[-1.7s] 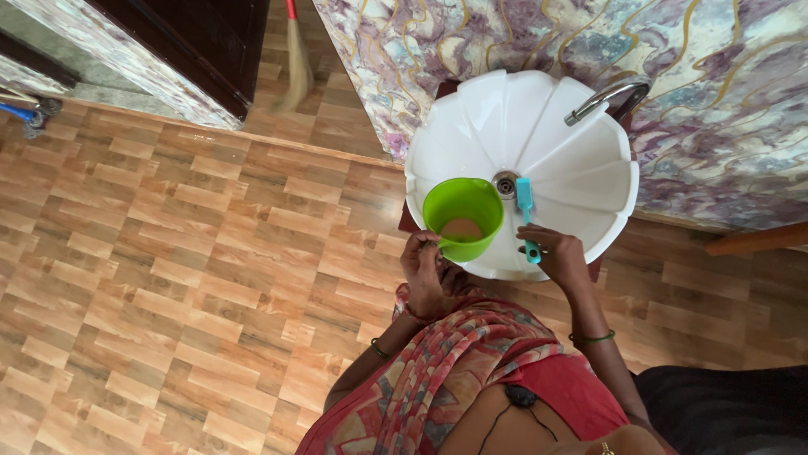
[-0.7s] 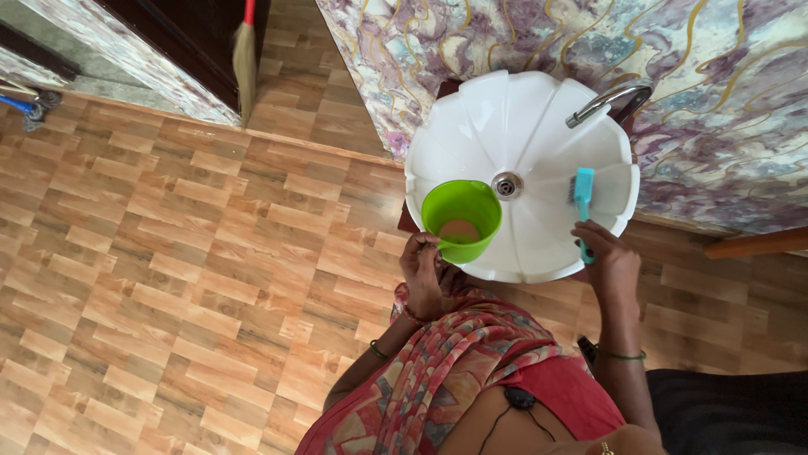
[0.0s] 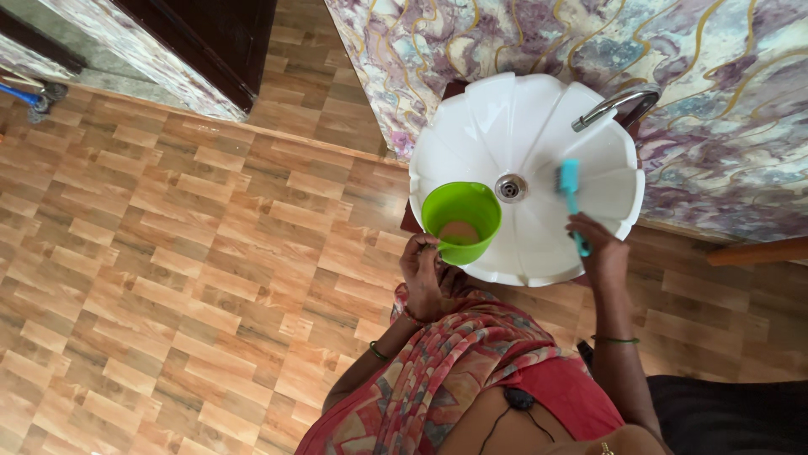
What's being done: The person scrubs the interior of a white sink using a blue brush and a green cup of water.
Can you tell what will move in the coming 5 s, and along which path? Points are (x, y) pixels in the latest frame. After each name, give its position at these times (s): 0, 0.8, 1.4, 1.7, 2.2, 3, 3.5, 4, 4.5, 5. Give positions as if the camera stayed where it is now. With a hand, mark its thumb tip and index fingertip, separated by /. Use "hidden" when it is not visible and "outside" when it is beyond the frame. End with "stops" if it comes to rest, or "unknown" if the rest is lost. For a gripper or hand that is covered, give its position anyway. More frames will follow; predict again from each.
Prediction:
green plastic cup: (461, 222) (460, 218) (452, 222) (454, 222) (452, 218) stops
blue scrub brush: (573, 206) (543, 201) (532, 195) (561, 163) (543, 155) (527, 141) (515, 159) (510, 175) (492, 169) (494, 214)
left hand: (435, 244)/(437, 242) (435, 241)/(437, 237) (427, 245)/(430, 243) (428, 246)/(430, 243) (425, 245)/(429, 241) stops
right hand: (575, 235)/(569, 225) (551, 230)/(543, 222) (545, 223)/(534, 215) (569, 193)/(558, 187) (553, 182)/(543, 177) (536, 165)/(529, 161) (524, 177)/(515, 172) (520, 194)/(510, 190) (505, 186)/(498, 182) (504, 237)/(500, 233)

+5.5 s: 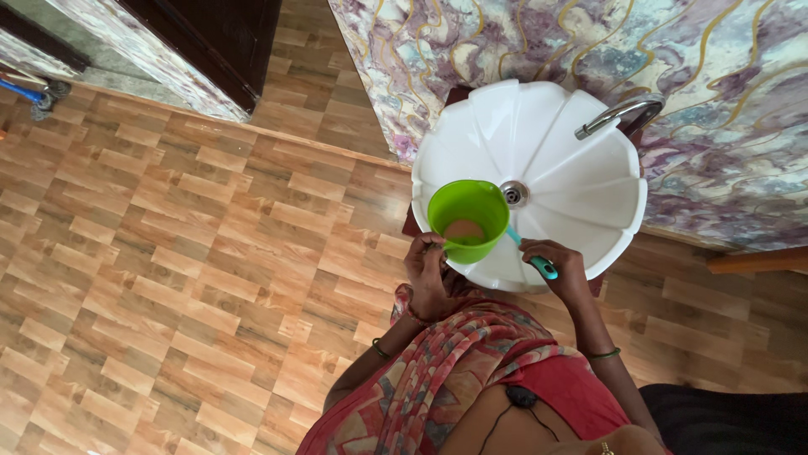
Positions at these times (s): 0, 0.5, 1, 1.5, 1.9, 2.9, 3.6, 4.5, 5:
blue scrub brush: (518, 240) (523, 238) (529, 226) (536, 216) (525, 217) (520, 235) (532, 214) (531, 240) (536, 262)
right hand: (529, 261)/(527, 256) (526, 263)/(526, 251) (529, 250)/(526, 242) (538, 243)/(533, 235) (528, 245)/(521, 236) (525, 260)/(519, 249) (536, 228)/(533, 220) (542, 256)/(534, 246) (551, 278)/(541, 263)

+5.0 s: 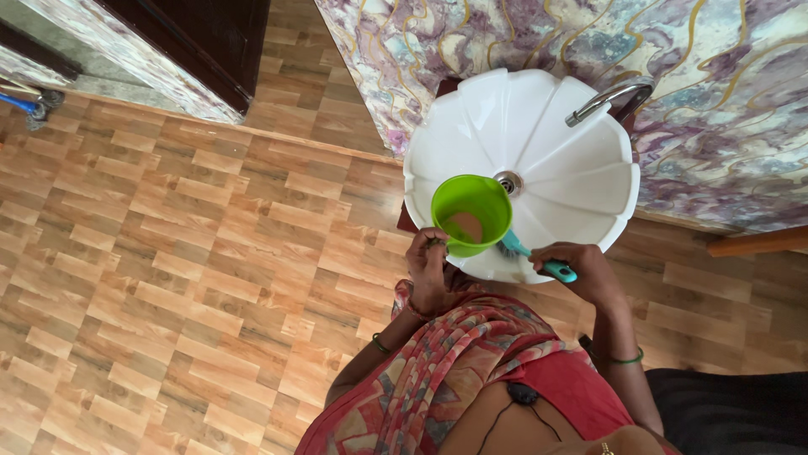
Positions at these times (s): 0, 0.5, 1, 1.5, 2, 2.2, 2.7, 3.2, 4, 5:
green plastic cup: (471, 214) (470, 200) (482, 195) (480, 192) (485, 195) (476, 195) (463, 187) (451, 191) (452, 194) (454, 200)
blue scrub brush: (530, 254) (542, 238) (541, 232) (537, 227) (531, 236) (529, 251) (523, 233) (531, 217) (517, 231) (525, 221)
left hand: (442, 244)/(446, 239) (450, 231)/(453, 223) (469, 224)/(472, 227) (479, 237)/(482, 241) (484, 243)/(486, 247) (474, 232)/(476, 234) (426, 209)/(430, 203) (412, 214)/(416, 211) (413, 219)/(417, 217) (413, 223)/(418, 221)
right hand: (546, 269)/(534, 255) (554, 257)/(545, 247) (548, 250)/(541, 244) (541, 245)/(538, 238) (535, 253)/(533, 246) (538, 265)/(534, 259) (530, 251)/(523, 244) (537, 239)/(529, 228) (527, 249)/(520, 242) (530, 237)/(523, 230)

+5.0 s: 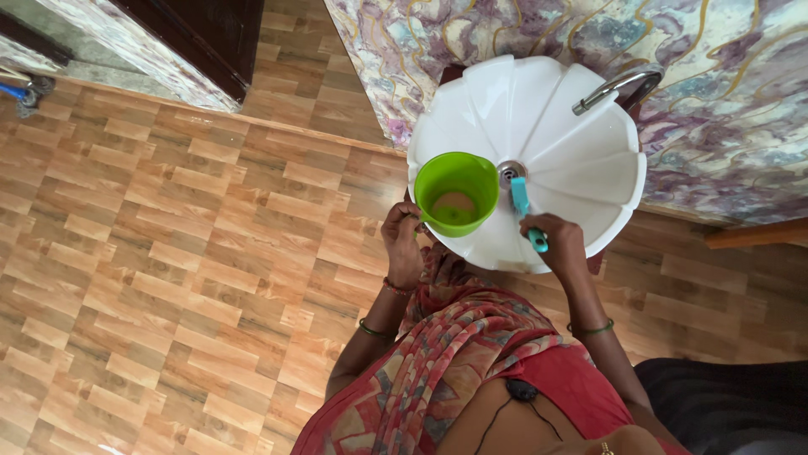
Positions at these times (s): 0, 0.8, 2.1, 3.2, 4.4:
blue scrub brush: (526, 215) (511, 226) (516, 198) (509, 204) (512, 204)
right hand: (532, 231)/(524, 223) (521, 243)/(512, 234) (521, 215)/(514, 210) (516, 225)/(507, 220) (516, 224)/(505, 214)

